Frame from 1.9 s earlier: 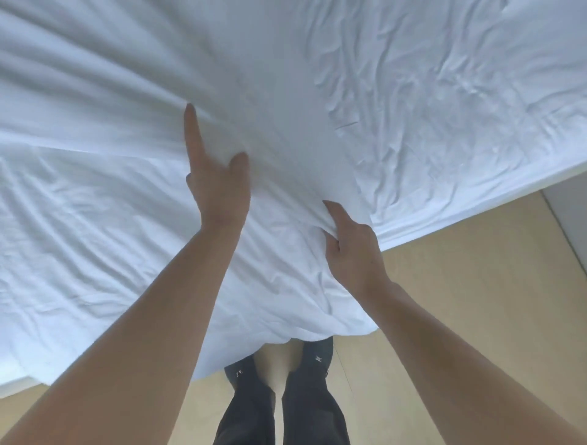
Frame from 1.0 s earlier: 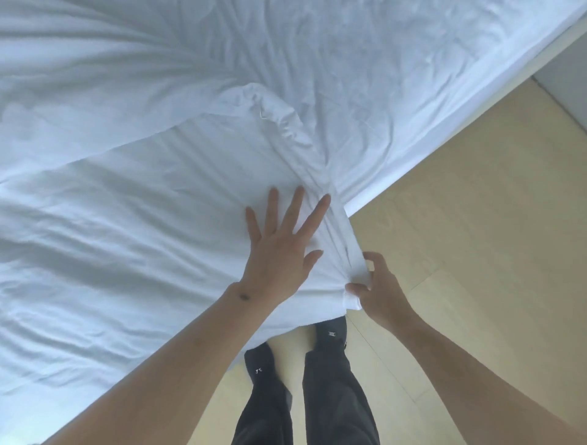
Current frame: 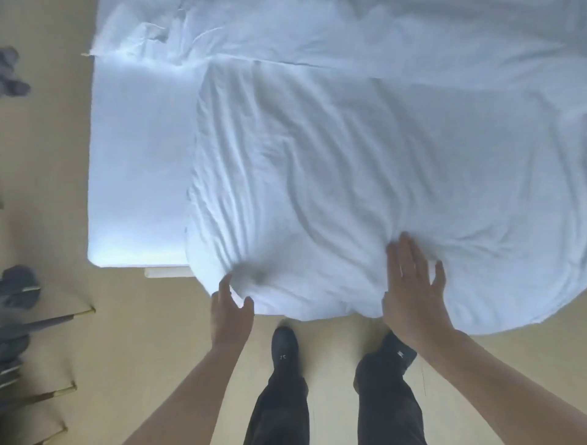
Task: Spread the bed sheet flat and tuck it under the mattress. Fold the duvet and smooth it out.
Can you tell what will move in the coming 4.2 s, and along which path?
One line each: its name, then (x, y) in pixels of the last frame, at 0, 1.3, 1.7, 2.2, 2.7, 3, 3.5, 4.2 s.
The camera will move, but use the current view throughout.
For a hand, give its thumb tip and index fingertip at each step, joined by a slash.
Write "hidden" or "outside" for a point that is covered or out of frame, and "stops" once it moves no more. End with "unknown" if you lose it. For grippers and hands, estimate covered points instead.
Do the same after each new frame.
white duvet: (367, 119) (362, 60) stops
left hand: (247, 298)/(230, 271) (170, 377)/(194, 337) outside outside outside outside outside outside
right hand: (398, 302)/(399, 248) (206, 371)/(217, 332) outside outside outside outside outside outside

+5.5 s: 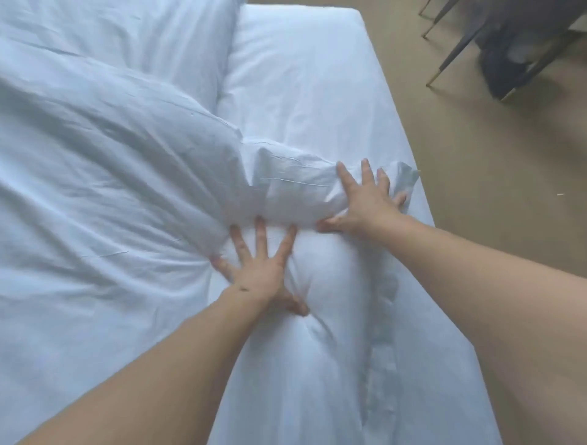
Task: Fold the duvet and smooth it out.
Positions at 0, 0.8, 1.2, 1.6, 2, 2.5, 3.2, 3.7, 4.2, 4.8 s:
white duvet: (202, 211) (93, 234) outside hidden hidden hidden hidden outside outside outside
left hand: (311, 307)/(291, 221) (261, 275)/(144, 178) unknown
right hand: (316, 227)/(339, 163) (255, 365)/(247, 283) unknown

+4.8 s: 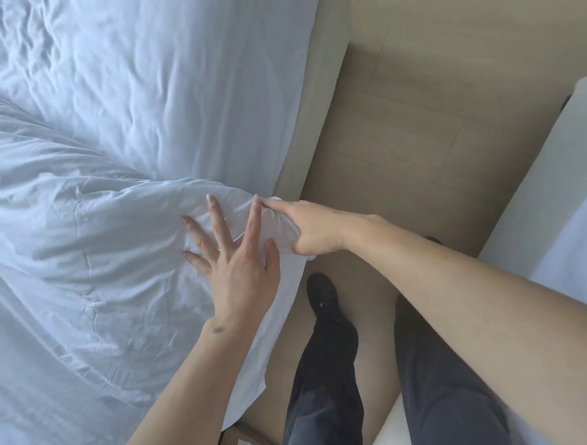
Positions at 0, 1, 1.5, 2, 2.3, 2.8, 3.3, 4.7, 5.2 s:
white duvet: (128, 275) (169, 274) (176, 269) (171, 267) (158, 263) (157, 257) (161, 249) outside (7, 318)
left hand: (266, 242)/(257, 198) (286, 236)/(292, 194) (296, 236)/(305, 200) (300, 240)/(305, 206) (277, 244)/(282, 210) (278, 237)/(284, 210) (284, 239)/(287, 211) outside (58, 439)/(69, 443)
right hand: (297, 243)/(261, 198) (355, 210)/(350, 214) (332, 218)/(341, 194) (326, 230)/(341, 194) (324, 239)/(328, 221) (318, 199)/(323, 185) (279, 270)/(297, 253) (154, 365)/(133, 336) (98, 405)/(70, 367)

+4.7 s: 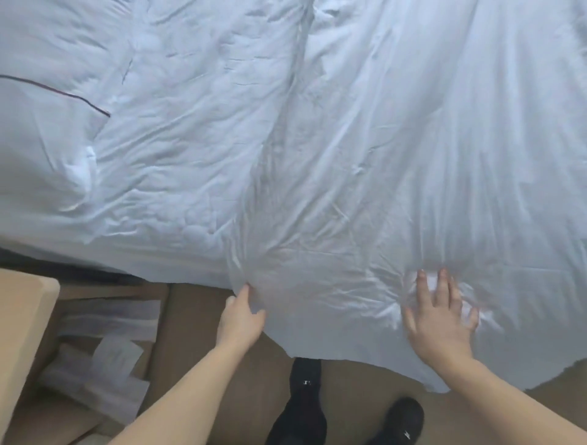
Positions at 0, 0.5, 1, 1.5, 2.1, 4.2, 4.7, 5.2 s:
white duvet: (422, 165) (415, 147) (424, 120) (442, 179) (493, 210) hidden outside (492, 2)
left hand: (268, 305)/(248, 279) (294, 210)/(251, 198) (268, 263)/(226, 232) (309, 313)/(256, 255) (383, 335)/(329, 270) unknown
right hand: (407, 303)/(424, 272) (338, 244)/(358, 201) (363, 261)/(372, 220) (476, 299)/(493, 261) (577, 318)/outside unknown

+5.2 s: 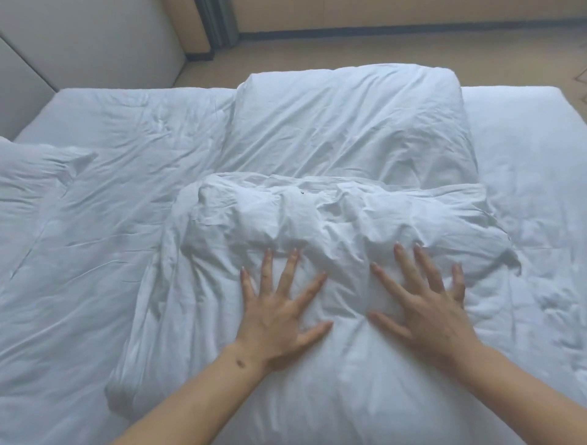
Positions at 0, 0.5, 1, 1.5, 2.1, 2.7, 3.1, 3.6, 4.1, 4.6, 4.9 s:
white duvet: (339, 248) (342, 217) (326, 218) (328, 223) (335, 272) (333, 304) (356, 313) (346, 305) (339, 280) hidden hidden
left hand: (328, 319)/(321, 272) (285, 236)/(278, 216) (284, 239)/(280, 223) (283, 237)/(281, 222) (287, 382)/(279, 345) (236, 400)/(230, 368) outside/(170, 441) (233, 397)/(177, 375) (241, 346)/(209, 324) unknown
right hand: (372, 312)/(376, 266) (379, 237)/(390, 212) (380, 226)/(385, 216) (383, 226)/(384, 215) (409, 345)/(410, 320) outside/(537, 420) outside (428, 428)/(487, 411) (413, 370)/(463, 376) unknown

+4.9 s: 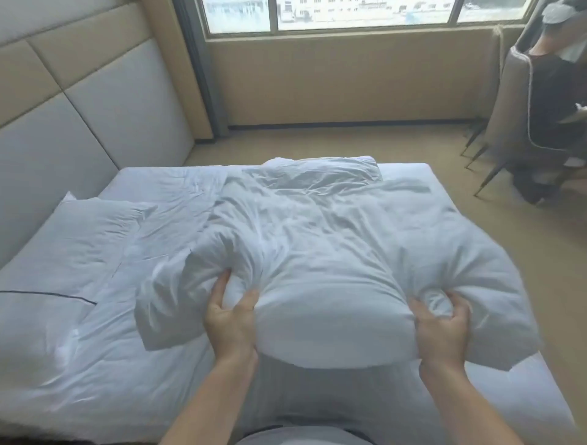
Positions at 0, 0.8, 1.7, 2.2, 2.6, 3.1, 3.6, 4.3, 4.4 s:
white duvet: (335, 261) (317, 329) (320, 319) (322, 228) (322, 248) (320, 231) (319, 221) (321, 239) (322, 242)
left hand: (259, 287)/(231, 263) (238, 408)/(212, 385) (243, 384)/(220, 368) (266, 165)/(257, 153) (296, 262)/(292, 251) (299, 214)/(297, 203) (298, 215)/(296, 203) (282, 234)/(280, 226) (273, 243)/(270, 235)
right hand: (409, 293)/(440, 283) (382, 418)/(411, 401) (390, 399)/(416, 389) (370, 171)/(376, 158) (350, 258)/(356, 246) (341, 207)/(346, 196) (342, 203)/(345, 192) (355, 221)/(358, 212) (368, 232)/(373, 225)

